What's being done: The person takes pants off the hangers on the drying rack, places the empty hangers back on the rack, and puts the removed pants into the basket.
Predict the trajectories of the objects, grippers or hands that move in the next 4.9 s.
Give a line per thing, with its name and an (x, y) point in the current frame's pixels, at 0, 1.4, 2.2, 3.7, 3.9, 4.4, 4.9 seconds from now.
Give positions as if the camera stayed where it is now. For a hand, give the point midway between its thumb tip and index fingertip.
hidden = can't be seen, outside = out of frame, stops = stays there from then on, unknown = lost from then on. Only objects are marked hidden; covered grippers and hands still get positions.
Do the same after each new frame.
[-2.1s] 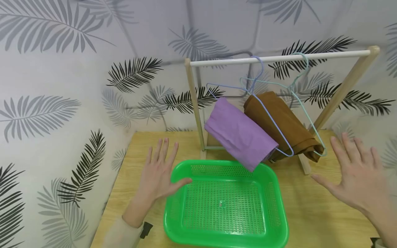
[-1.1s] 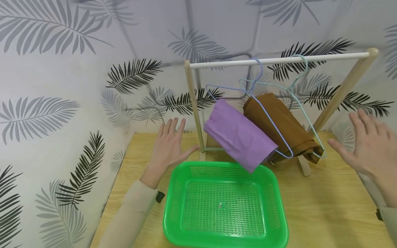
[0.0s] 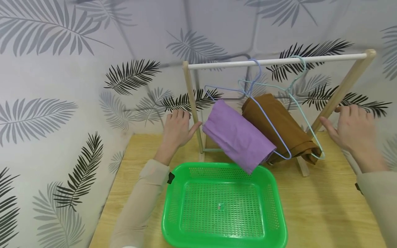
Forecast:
wooden drying rack: (278, 61) (276, 61) (269, 63) (251, 63) (249, 64) stops
left hand: (195, 121) (195, 118) (191, 119) (180, 121) stops
right hand: (321, 115) (322, 116) (316, 117) (303, 115) stops

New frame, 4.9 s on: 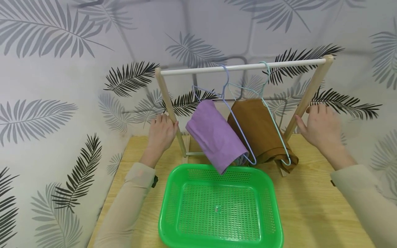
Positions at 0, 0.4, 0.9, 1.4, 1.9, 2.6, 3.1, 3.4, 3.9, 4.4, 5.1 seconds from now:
right hand: (296, 117) (297, 115) (287, 118) (267, 123) (245, 128) (236, 130) (238, 130) (239, 129) (239, 128) (239, 126) (246, 124)

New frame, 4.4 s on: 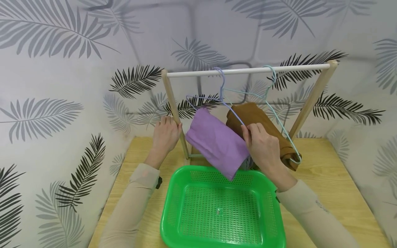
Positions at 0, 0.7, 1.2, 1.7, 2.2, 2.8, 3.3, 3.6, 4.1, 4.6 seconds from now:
purple pants: (218, 143) (220, 138) (223, 139) (227, 144) (231, 148) (233, 155) (234, 160) stops
blue wire hanger: (222, 102) (225, 95) (232, 95) (238, 101) (246, 103) (248, 109) (248, 116) stops
left hand: (179, 125) (180, 125) (180, 124) (180, 125) (180, 125) (180, 125) (179, 129) (181, 133) (190, 143) (197, 150)
right hand: (243, 129) (250, 127) (257, 129) (264, 137) (272, 145) (276, 153) (274, 157) (274, 159) (272, 160) (270, 160)

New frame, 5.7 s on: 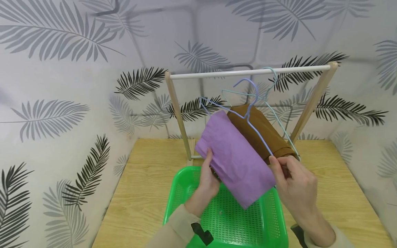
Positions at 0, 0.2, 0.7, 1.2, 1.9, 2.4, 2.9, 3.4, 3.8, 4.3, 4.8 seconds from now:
purple pants: (235, 159) (235, 159) (234, 159) (233, 160) (230, 161) (228, 160) (226, 156) (228, 158) (227, 161) (220, 164) (218, 163)
blue wire hanger: (247, 120) (246, 120) (247, 119) (251, 118) (251, 120) (251, 123) (250, 125) (258, 123) (267, 120) (265, 122) (265, 124)
left hand: (213, 146) (215, 144) (217, 144) (218, 143) (215, 141) (214, 139) (213, 136) (214, 137) (211, 141) (203, 144) (200, 143)
right hand: (268, 160) (267, 161) (268, 159) (269, 159) (270, 163) (269, 165) (268, 167) (272, 161) (278, 159) stops

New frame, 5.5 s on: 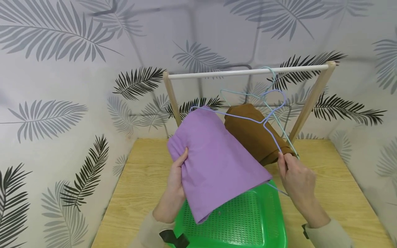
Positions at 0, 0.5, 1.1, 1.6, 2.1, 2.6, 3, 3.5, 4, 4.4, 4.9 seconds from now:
purple pants: (215, 165) (213, 166) (215, 174) (202, 185) (211, 192) (223, 197) (230, 199) (231, 202) (226, 203) (222, 203) (219, 203)
left hand: (193, 146) (191, 146) (196, 151) (201, 156) (210, 162) (220, 169) (228, 172) (229, 175) (223, 177) (217, 177) (208, 180)

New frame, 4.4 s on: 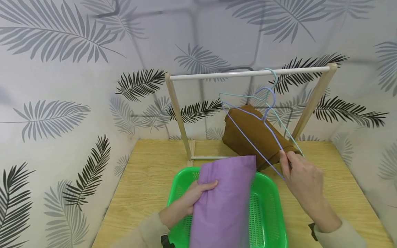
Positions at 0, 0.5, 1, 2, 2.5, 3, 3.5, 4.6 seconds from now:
left hand: (218, 178) (209, 181) (205, 180) (198, 178) (191, 174) (202, 171) (221, 181) (229, 197)

